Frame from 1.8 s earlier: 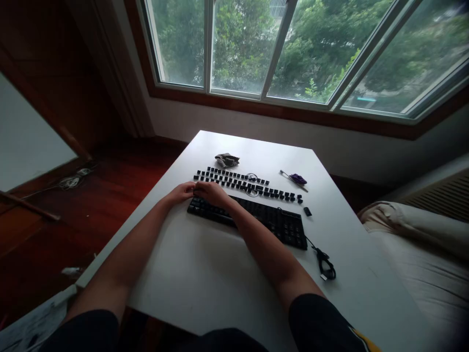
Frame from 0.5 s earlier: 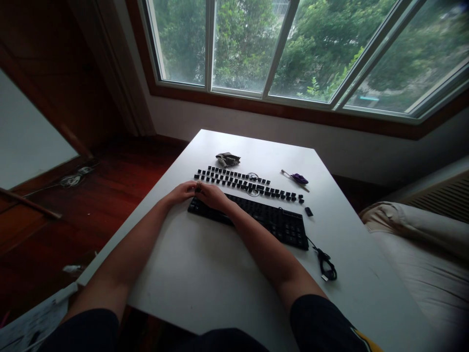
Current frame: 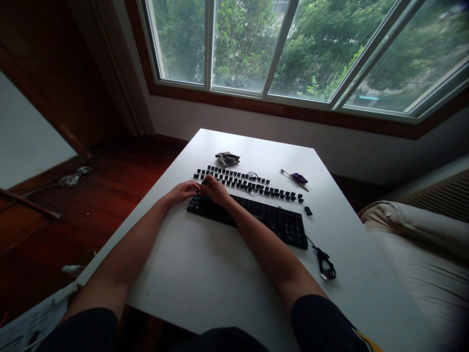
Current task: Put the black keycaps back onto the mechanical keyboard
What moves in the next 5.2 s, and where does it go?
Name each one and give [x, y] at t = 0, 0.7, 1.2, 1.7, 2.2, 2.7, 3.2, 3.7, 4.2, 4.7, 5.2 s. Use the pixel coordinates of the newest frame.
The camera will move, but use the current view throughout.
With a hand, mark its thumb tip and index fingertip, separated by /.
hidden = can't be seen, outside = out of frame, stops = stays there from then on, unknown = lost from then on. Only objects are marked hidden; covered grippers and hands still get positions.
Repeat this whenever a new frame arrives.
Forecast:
wire keycap puller: [203, 184] [200, 183] [196, 188] [198, 187] [206, 179] [211, 175] [215, 174] [216, 174] [216, 174] [209, 177] [205, 184]
wide black keycap: hidden hidden hidden hidden [201, 186] [201, 184] [197, 182] [192, 179] stops
left hand: [197, 193]/[200, 191] [197, 194]/[201, 190] [198, 193]/[201, 189] [198, 193]/[202, 189] [197, 193]/[201, 191] [203, 189]/[205, 182] [200, 185]/[203, 178] [193, 182]/[194, 180] [195, 178]/[194, 179] [194, 181]/[195, 179] [192, 181]/[194, 178]
right hand: [201, 187]/[203, 184] [197, 187]/[200, 187] [196, 194]/[193, 190] [198, 192]/[199, 192] [203, 183]/[204, 182] [209, 175]/[211, 175] [217, 170]/[219, 172] [217, 172]/[219, 173] [218, 175]/[219, 174] [207, 179]/[207, 178] [204, 187]/[204, 186]

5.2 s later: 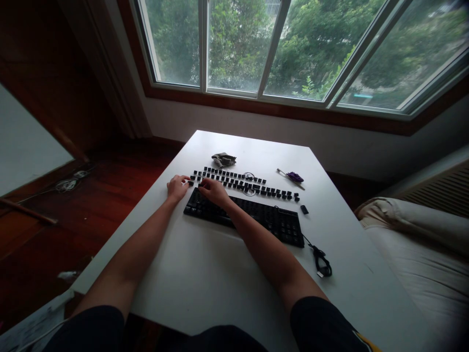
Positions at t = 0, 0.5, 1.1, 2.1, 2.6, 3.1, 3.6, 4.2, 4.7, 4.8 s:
wire keycap puller: [201, 186] [198, 191] [198, 190] [212, 178] [214, 179] [218, 176] [238, 195] [241, 207] [244, 207] [247, 202]
black keycap: hidden hidden hidden [206, 182] [208, 184] [198, 180] [196, 181] [196, 183] stops
left hand: [189, 183]/[190, 180] [196, 186]/[199, 185] [200, 191]/[201, 189] [206, 185]/[207, 179] [207, 189]/[211, 185] [199, 181]/[200, 178] [198, 184]/[198, 182] stops
right hand: [199, 189]/[199, 188] [202, 200]/[199, 199] [198, 199]/[200, 198] [213, 171]/[212, 177] [217, 171]/[215, 177] [216, 176]/[217, 185] [241, 198]/[241, 200] [245, 213]/[240, 208] [247, 213]/[241, 208] [249, 207]/[244, 201]

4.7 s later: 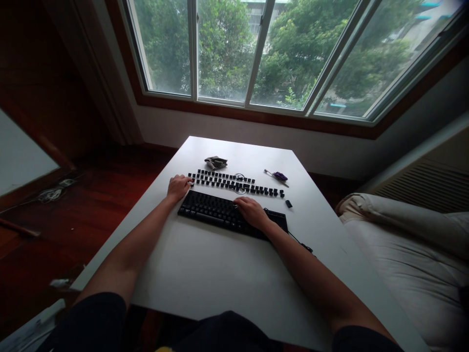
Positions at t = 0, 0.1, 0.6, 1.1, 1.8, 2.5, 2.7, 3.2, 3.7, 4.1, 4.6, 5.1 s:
wire keycap puller: [235, 202] [238, 197] [208, 190] [197, 191] [203, 197] [202, 196] [195, 195] [195, 196] [201, 191] [211, 186] [212, 186] [217, 185]
black keycap: hidden hidden hidden hidden hidden hidden hidden hidden [194, 192] [205, 189] stops
left hand: [191, 184]/[193, 182] [191, 184]/[193, 183] [192, 193]/[195, 192] [191, 193]/[194, 192] [192, 193]/[195, 192] [192, 193]/[196, 192] [193, 193]/[195, 191] [193, 193]/[196, 192] [192, 192]/[196, 191] [206, 190]/[208, 188] [209, 194]/[207, 191] [208, 194]/[212, 189]
right hand: [238, 207]/[233, 203] [240, 201]/[236, 196] [207, 191]/[205, 193] [196, 194]/[197, 196] [202, 200]/[201, 199] [201, 199]/[201, 199] [196, 203]/[194, 200] [197, 203]/[194, 201] [201, 195]/[200, 195] [211, 186]/[210, 185] [210, 187]/[209, 187] [215, 183]/[216, 185]

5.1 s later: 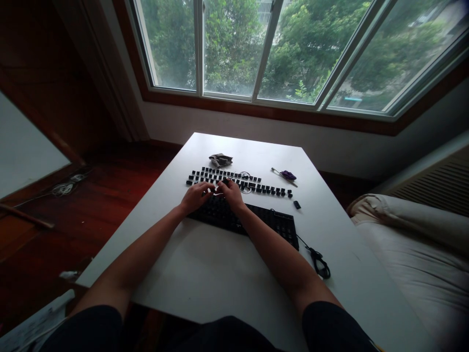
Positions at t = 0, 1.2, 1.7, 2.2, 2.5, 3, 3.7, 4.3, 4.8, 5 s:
wire keycap puller: [221, 184] [228, 184] [228, 184] [226, 183] [218, 185] [209, 188] stops
black keycap: [213, 189] [201, 181] [202, 180] [201, 181] [201, 181] hidden hidden hidden hidden hidden
left hand: [212, 193]/[216, 188] [203, 185]/[203, 181] [203, 185]/[203, 182] [202, 184]/[203, 182] [202, 183]/[204, 181] [205, 192]/[208, 191] [207, 197]/[208, 196] stops
right hand: [219, 182]/[220, 184] [229, 179]/[227, 182] [229, 179]/[227, 182] [225, 180]/[223, 180] [219, 183]/[217, 186] [207, 192]/[208, 194] [212, 199]/[208, 200] [210, 200]/[207, 200] [206, 201]/[203, 199] [208, 198]/[207, 199]

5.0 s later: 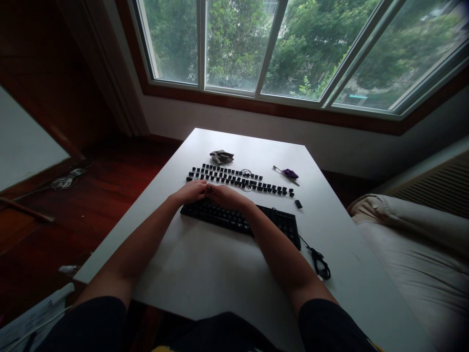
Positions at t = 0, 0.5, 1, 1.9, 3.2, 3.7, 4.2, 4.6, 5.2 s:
wire keycap puller: [209, 190] [214, 189] [222, 180] [226, 176] [234, 176] stops
black keycap: hidden [209, 193] [216, 185] [217, 180] [208, 178] stops
left hand: [206, 195]/[208, 195] [206, 196]/[210, 194] [212, 189]/[219, 185] [215, 188]/[218, 182] [208, 183]/[209, 180] [207, 182]/[208, 179] [206, 183]/[208, 180] stops
right hand: [209, 196]/[207, 197] [213, 188]/[215, 188] [223, 176]/[222, 176] [228, 168]/[230, 171] [235, 170]/[236, 172] [235, 170]/[236, 171] [234, 171]/[235, 171] stops

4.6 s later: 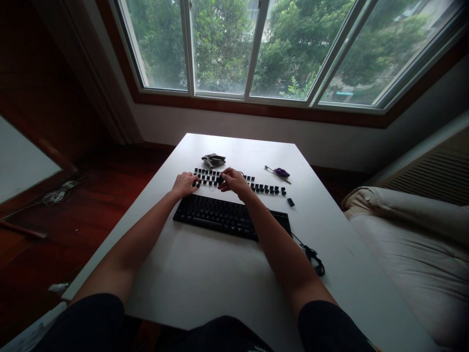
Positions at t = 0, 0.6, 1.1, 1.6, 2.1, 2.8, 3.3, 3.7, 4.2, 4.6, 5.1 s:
wire keycap puller: [221, 180] [220, 180] [220, 180] [219, 180] [219, 180] [215, 184] [205, 191] [201, 195] [199, 199] [203, 202] [203, 202]
left hand: [196, 187]/[199, 182] [194, 186]/[197, 184] [194, 185]/[196, 184] [194, 186]/[197, 182] [198, 186]/[200, 184] [198, 185]/[200, 184] [197, 185]/[199, 184] [199, 185]/[201, 184] [202, 198]/[206, 197] [203, 201]/[205, 200] [203, 202]/[205, 201]
right hand: [221, 174]/[222, 175] [221, 175]/[222, 176] [220, 175]/[221, 176] [220, 175]/[221, 176] [219, 176]/[221, 177] [215, 182]/[216, 180] [205, 193]/[204, 192] [205, 200]/[200, 199] [203, 207]/[198, 207] [203, 210]/[201, 209] [205, 205]/[202, 208]

